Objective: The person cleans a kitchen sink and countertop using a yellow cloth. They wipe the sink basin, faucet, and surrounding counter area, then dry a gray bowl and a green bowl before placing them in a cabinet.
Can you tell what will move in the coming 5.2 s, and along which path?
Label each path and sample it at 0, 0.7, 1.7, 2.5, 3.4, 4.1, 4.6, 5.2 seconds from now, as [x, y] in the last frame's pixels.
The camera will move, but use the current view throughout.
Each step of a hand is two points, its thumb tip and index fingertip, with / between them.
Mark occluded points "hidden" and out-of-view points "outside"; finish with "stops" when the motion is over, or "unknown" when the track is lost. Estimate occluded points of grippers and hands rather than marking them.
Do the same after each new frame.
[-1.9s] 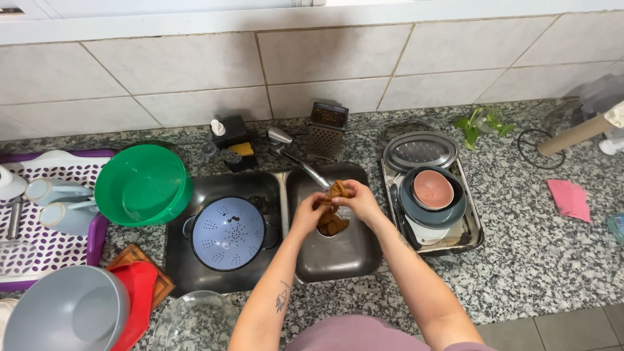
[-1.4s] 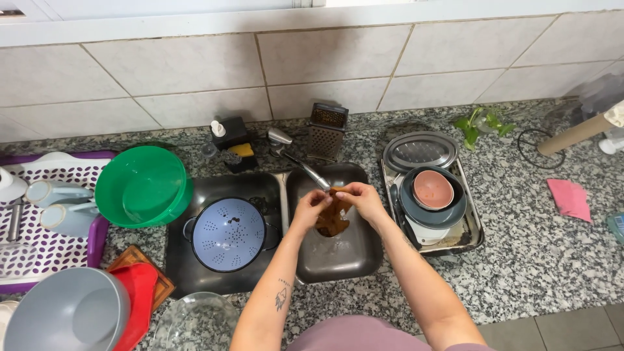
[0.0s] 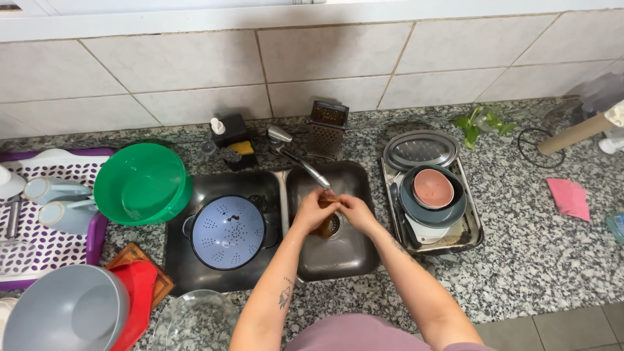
yellow cloth: [326, 213] [332, 200] [338, 203] [324, 198] [344, 204] [339, 218] [348, 207] hidden
left hand: [338, 206]/[333, 196] [301, 191]/[301, 189] [340, 203]/[333, 200] [315, 191]/[318, 191] [320, 231]/[305, 195] [341, 220]/[345, 206] [339, 252]/[345, 222] [330, 216]/[330, 218]
right hand: [332, 204]/[332, 205] [360, 179]/[364, 176] [347, 177]/[347, 184] [329, 203]/[328, 196] [355, 203]/[350, 194] [327, 229]/[331, 223] [337, 205]/[341, 207] [330, 243]/[334, 224]

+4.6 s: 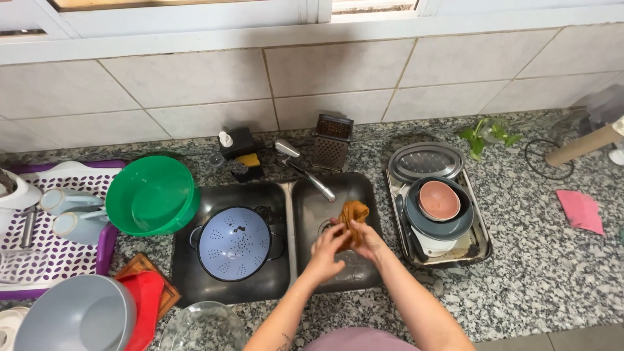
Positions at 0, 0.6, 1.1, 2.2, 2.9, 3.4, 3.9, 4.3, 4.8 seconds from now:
yellow cloth: [353, 217] hidden hidden [347, 227] hidden hidden hidden [338, 234] [308, 258]
left hand: [344, 263]/[350, 232] [335, 226]/[335, 229] [352, 246]/[343, 249] [338, 245]/[336, 229] [331, 230]/[333, 233] [349, 238]/[350, 233] [349, 235]/[349, 231] [339, 246]/[332, 223] [275, 265]/[273, 261]
right hand: [341, 216]/[346, 217] [335, 254]/[338, 234] [335, 223]/[336, 220] [337, 241]/[338, 238] [335, 240]/[333, 237] [344, 206]/[335, 206] [333, 204]/[333, 207] [339, 249]/[346, 219] [340, 253]/[341, 247]

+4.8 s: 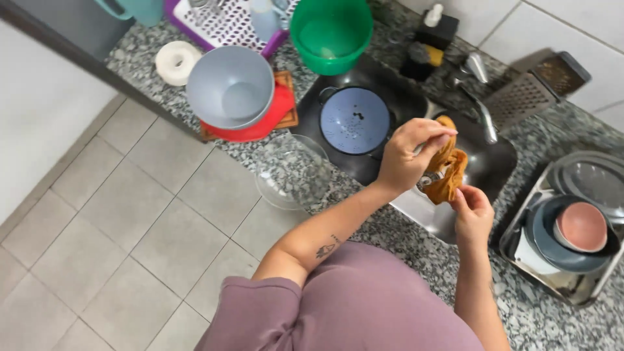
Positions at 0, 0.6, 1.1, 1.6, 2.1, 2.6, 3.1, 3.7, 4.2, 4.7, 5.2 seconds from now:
yellow cloth: [446, 166] [443, 165] [474, 237] [432, 339] outside [319, 332] [291, 248] [185, 168] [287, 181] [291, 232] [314, 245]
large gray bowl: [230, 87] [230, 87] [230, 87] [230, 87] [230, 87] [230, 87] [223, 86] [262, 184] [237, 198] [244, 157] [264, 182]
left hand: [449, 139]/[453, 133] [429, 90]/[445, 81] [447, 197]/[468, 170] [391, 319]/[424, 291] outside [265, 334]/[276, 315] [212, 104]/[208, 97] [188, 191]/[187, 191] [166, 195]/[167, 209] [218, 231]/[219, 216] [206, 257]/[206, 232]
right hand: [457, 190]/[460, 186] [460, 192]/[463, 184] [541, 274]/[535, 262] outside outside [319, 317]/[316, 305] [268, 240]/[286, 218] [164, 164]/[195, 132] [244, 194]/[268, 151] [264, 177]/[274, 155] [295, 213]/[298, 202]

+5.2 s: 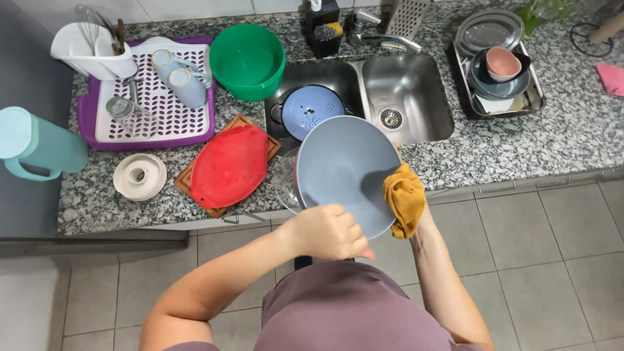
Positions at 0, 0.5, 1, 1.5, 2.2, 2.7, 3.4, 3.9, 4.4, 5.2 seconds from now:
yellow cloth: [404, 199] [429, 177] [393, 178] [434, 174] [578, 146] [574, 117] [462, 41] [465, 7] [465, 11] [462, 44]
large gray bowl: [348, 176] [346, 177] [373, 178] [439, 171] [504, 139] [491, 132] stops
green plastic bowl: [248, 61] [248, 61] [248, 61] [248, 61] [248, 61] [248, 61] [376, 59] [413, 69] [436, 64] [378, 50]
left hand: [373, 253]/[350, 241] [323, 182]/[302, 151] [343, 194]/[339, 140] [395, 179]/[406, 133] [461, 140]/[455, 125] [336, 84]/[326, 63] [363, 42]/[370, 56] [427, 60]/[426, 74] [430, 52]/[431, 77] [391, 47]/[389, 62]
right hand: [369, 192]/[362, 184] [314, 211]/[309, 208] [389, 186]/[384, 182] [425, 186]/[423, 182] [537, 157]/[527, 145] [548, 120]/[556, 116] [441, 63]/[442, 38] [431, 50]/[430, 32] [443, 12]/outside [470, 35]/[452, 24]

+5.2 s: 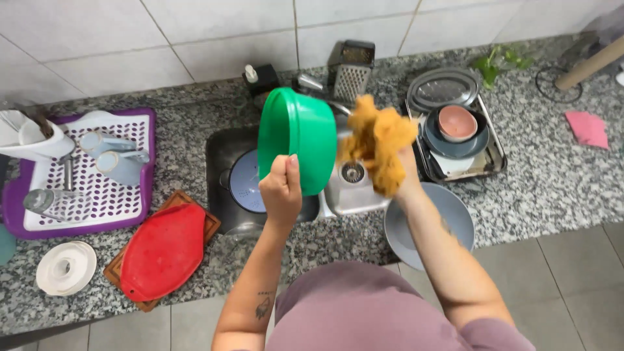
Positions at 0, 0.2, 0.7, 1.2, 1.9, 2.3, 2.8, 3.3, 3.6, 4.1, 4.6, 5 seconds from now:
yellow cloth: [379, 142] [355, 97] [315, 169] [364, 179] [346, 127] [343, 129] [322, 131] [356, 89] [330, 112] [339, 181] [339, 190] [353, 140]
green plastic bowl: [297, 141] [326, 155] [309, 126] [261, 131] [329, 152] [324, 156] [277, 134] [324, 156] [332, 180] [292, 136] [285, 131] [322, 135]
left hand: [291, 160]/[295, 172] [320, 164]/[323, 182] [277, 140]/[293, 147] [221, 134]/[242, 142] [312, 166]/[313, 191] [305, 165]/[308, 187] [270, 165]/[270, 186] [341, 184]/[323, 191] [313, 198]/[306, 214] [237, 160]/[257, 172] [269, 176]/[273, 193] [320, 190]/[314, 182]
right hand: [386, 134]/[366, 122] [349, 111]/[340, 105] [315, 201]/[307, 192] [368, 162]/[374, 154] [334, 106]/[326, 91] [318, 150]/[317, 105] [331, 164]/[321, 146] [331, 125]/[334, 102] [337, 107]/[329, 104] [336, 202]/[341, 180] [342, 153]/[335, 145] [322, 200]/[324, 136]

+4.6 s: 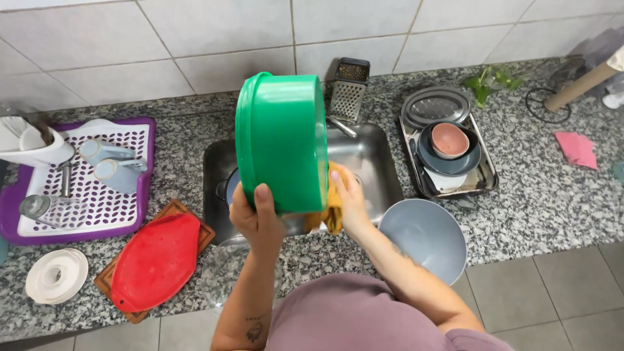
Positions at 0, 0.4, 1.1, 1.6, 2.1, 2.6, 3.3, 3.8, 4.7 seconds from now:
yellow cloth: [332, 203] [345, 155] [266, 200] [363, 184] [357, 193] [344, 129] [311, 170] [326, 198] [335, 218]
green plastic bowl: [282, 143] [317, 149] [315, 157] [291, 169] [304, 162] [344, 161] [356, 170] [331, 172] [344, 166]
left hand: [263, 187]/[267, 203] [313, 202]/[308, 194] [340, 218]/[310, 232] [317, 221]/[314, 225] [276, 179]/[229, 142] [301, 182]/[286, 139] [292, 189]/[289, 140] [288, 197]/[279, 144] [341, 213]/[315, 161]
right hand: [337, 167]/[331, 159] [313, 212]/[317, 150] [314, 154]/[305, 173] [363, 156]/[344, 162] [349, 177]/[362, 153] [340, 139]/[345, 120] [317, 186]/[309, 178] [323, 210]/[315, 209] [324, 192]/[318, 197]

